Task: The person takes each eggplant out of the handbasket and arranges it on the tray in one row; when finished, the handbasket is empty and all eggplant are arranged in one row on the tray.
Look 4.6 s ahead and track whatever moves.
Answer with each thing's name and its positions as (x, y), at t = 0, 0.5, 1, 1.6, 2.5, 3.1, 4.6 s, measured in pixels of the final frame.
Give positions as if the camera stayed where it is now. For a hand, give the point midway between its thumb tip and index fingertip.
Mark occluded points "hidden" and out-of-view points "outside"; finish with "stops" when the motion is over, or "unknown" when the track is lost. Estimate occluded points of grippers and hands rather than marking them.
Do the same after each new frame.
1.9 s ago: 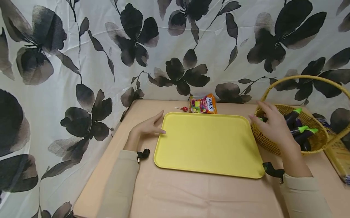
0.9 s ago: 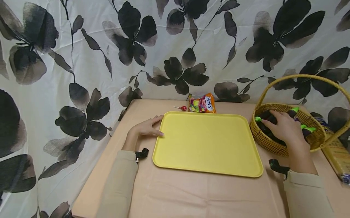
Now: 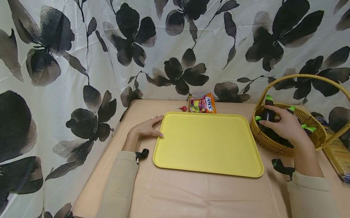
dark purple eggplant with green stem: (268, 112) (253, 118) (228, 119) (201, 116) (181, 126) (177, 133) (173, 133)
right hand: (262, 113) (248, 119) (225, 119) (197, 116) (177, 125) (172, 132) (180, 128)

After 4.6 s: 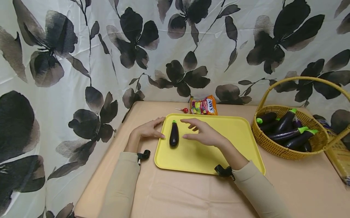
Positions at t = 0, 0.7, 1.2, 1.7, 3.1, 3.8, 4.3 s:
right hand: (181, 129) (214, 114) (247, 102) (273, 101) (296, 116) (299, 123) (293, 116)

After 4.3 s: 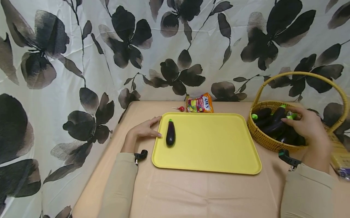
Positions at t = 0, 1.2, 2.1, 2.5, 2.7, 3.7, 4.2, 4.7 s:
dark purple eggplant with green stem: (278, 125) (266, 118) (253, 108) (232, 106) (218, 110) (191, 130) (187, 133) (182, 133)
right hand: (287, 112) (263, 115) (254, 100) (232, 99) (217, 104) (186, 125) (182, 129) (177, 129)

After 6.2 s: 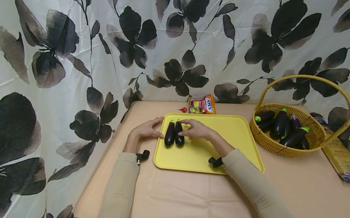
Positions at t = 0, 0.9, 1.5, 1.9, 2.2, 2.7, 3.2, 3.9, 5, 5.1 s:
dark purple eggplant with green stem: (279, 122) (279, 122) (279, 122) (279, 122) (279, 121) (278, 119) (279, 120) (277, 121) (276, 109) (275, 109)
right hand: (177, 129) (203, 123) (225, 113) (245, 106) (259, 105) (273, 109) (277, 114) (277, 117) (276, 103) (275, 102)

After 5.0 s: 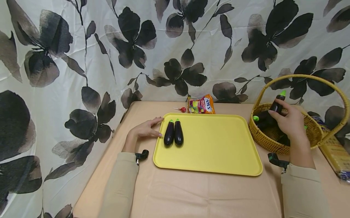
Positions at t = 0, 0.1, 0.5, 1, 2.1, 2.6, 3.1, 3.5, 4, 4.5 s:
dark purple eggplant with green stem: (275, 108) (273, 108) (267, 108) (251, 108) (213, 116) (203, 120) (195, 130) (192, 131) (189, 133) (188, 133)
right hand: (274, 103) (273, 102) (266, 101) (249, 103) (211, 114) (199, 118) (190, 126) (187, 128) (184, 130) (183, 130)

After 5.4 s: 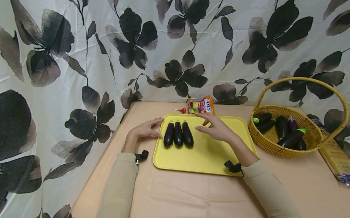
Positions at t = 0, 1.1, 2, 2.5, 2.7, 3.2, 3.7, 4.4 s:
right hand: (195, 122) (231, 109) (258, 112) (258, 119) (257, 119) (256, 118) (260, 112) (272, 101)

